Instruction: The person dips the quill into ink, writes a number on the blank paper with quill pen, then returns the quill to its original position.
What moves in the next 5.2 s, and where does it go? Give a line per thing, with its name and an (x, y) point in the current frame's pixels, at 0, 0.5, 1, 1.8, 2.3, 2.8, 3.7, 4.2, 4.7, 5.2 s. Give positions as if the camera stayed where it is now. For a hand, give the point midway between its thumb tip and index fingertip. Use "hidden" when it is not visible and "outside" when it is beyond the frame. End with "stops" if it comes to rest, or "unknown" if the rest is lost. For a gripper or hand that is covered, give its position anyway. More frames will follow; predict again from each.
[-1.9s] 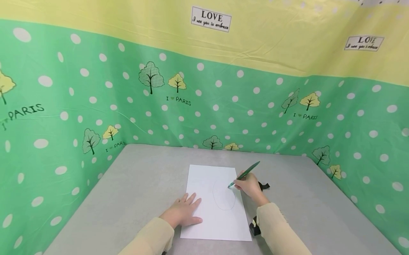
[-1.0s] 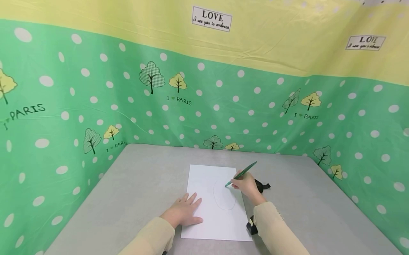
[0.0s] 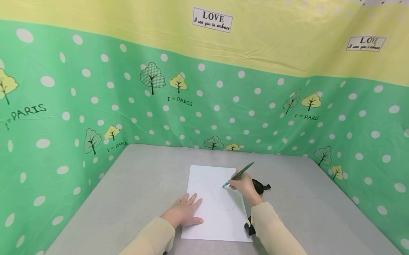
right hand: (229, 183) (228, 183) (227, 184) (226, 185) (225, 185) (224, 186) (223, 187) stops

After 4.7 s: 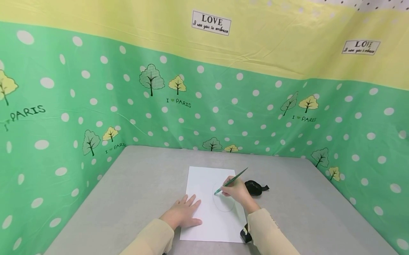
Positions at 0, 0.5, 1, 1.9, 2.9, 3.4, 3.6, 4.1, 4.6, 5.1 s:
green quill pen: (231, 181) (231, 181) (231, 182) (238, 175) (256, 169) (264, 168) (268, 167) (276, 169) (287, 172) (293, 176)
right hand: (221, 189) (221, 190) (220, 191) (226, 183) (241, 175) (248, 173) (252, 172) (260, 172) (271, 174) (277, 178)

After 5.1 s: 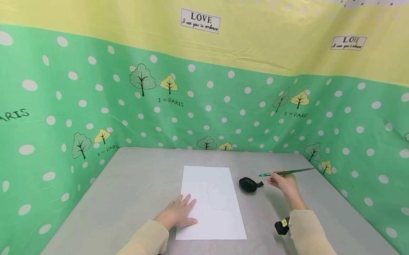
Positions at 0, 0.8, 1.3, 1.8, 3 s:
green quill pen: (286, 172) (264, 181) (266, 191) (266, 203) (267, 207)
right hand: (270, 174) (270, 171) (264, 178) (261, 195) (261, 198)

